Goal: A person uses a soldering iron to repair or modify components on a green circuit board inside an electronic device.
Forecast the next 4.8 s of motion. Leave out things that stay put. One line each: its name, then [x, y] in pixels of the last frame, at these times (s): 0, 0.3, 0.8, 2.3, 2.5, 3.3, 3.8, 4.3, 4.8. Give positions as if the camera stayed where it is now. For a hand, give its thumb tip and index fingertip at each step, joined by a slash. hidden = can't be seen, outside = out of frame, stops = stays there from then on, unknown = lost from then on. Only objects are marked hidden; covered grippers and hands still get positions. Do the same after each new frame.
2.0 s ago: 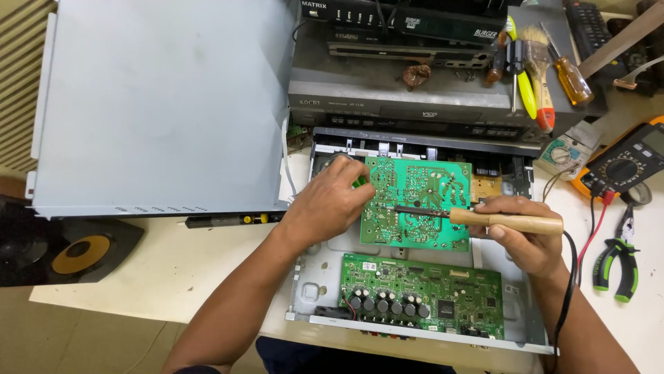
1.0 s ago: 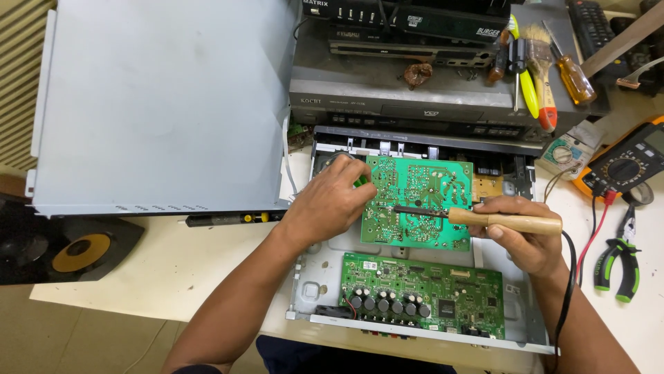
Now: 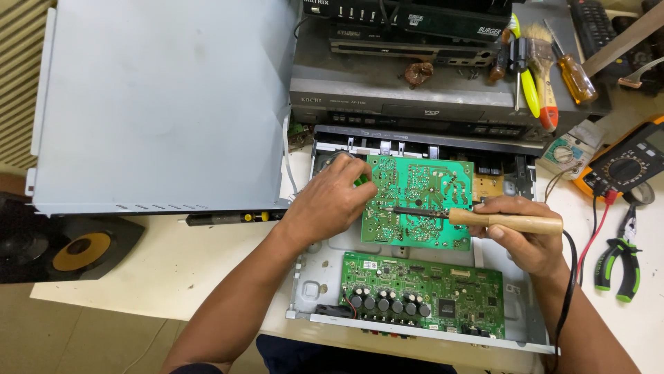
wooden-handled soldering iron: [478, 218] [479, 218] [480, 218] [483, 218] [485, 218] [483, 217] [469, 221] stops
green solder wire spool: [359, 178] [359, 178] [359, 178] [358, 178] [358, 178] [351, 175] stops
left hand: [364, 191]/[364, 192] [364, 191]/[364, 192] [364, 192]/[364, 192] [363, 191]/[363, 192] [364, 192]/[365, 192] [357, 190]/[358, 191] [359, 194]/[355, 194] [352, 189]/[352, 188] [351, 189]/[352, 189]
right hand: [490, 229]/[479, 210] [491, 228]/[480, 210] [491, 228]/[480, 209] [495, 229]/[482, 210] [499, 228]/[485, 208] [499, 229]/[484, 208] [480, 233]/[469, 210] [478, 231]/[469, 207] [474, 235]/[466, 208]

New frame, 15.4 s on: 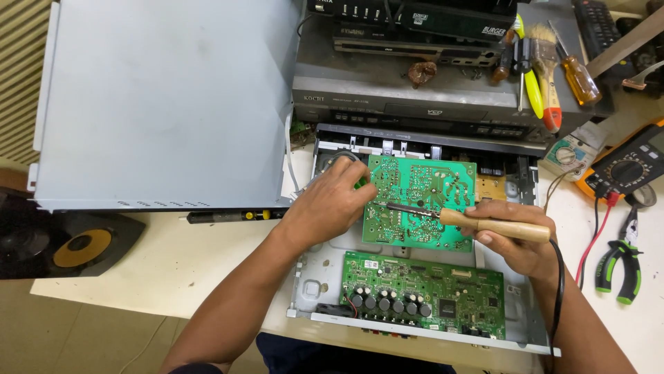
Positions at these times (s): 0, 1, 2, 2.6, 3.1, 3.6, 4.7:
left hand: [356, 194]/[360, 194] [350, 191]/[357, 191] [348, 182]/[356, 184] stops

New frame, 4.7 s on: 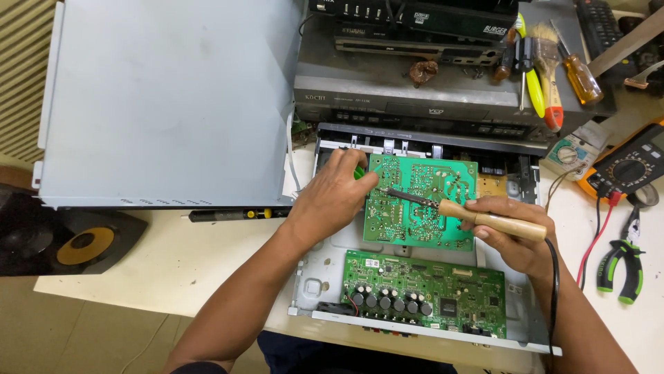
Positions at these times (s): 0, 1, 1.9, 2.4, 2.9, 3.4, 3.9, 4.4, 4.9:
green solder wire spool: [359, 172] [360, 173] [359, 173] [358, 173] [357, 172] [348, 159] [349, 160] [347, 161] [353, 164]

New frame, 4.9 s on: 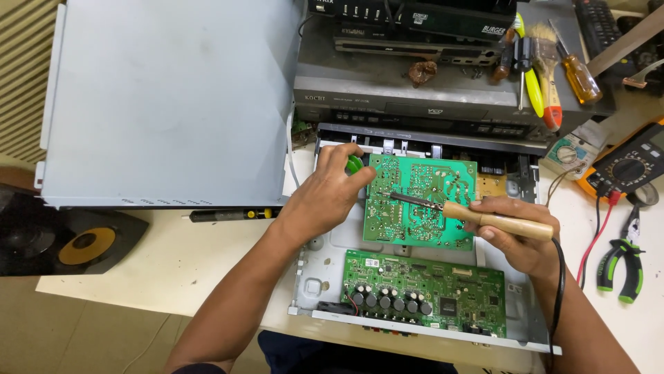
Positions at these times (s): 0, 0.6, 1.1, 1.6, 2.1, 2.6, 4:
left hand: [345, 182]/[368, 176] [345, 183]/[360, 178] [354, 179]/[355, 181] [353, 184]/[357, 183] [351, 184]/[356, 183] [357, 185]/[359, 184] [351, 176]/[355, 169]

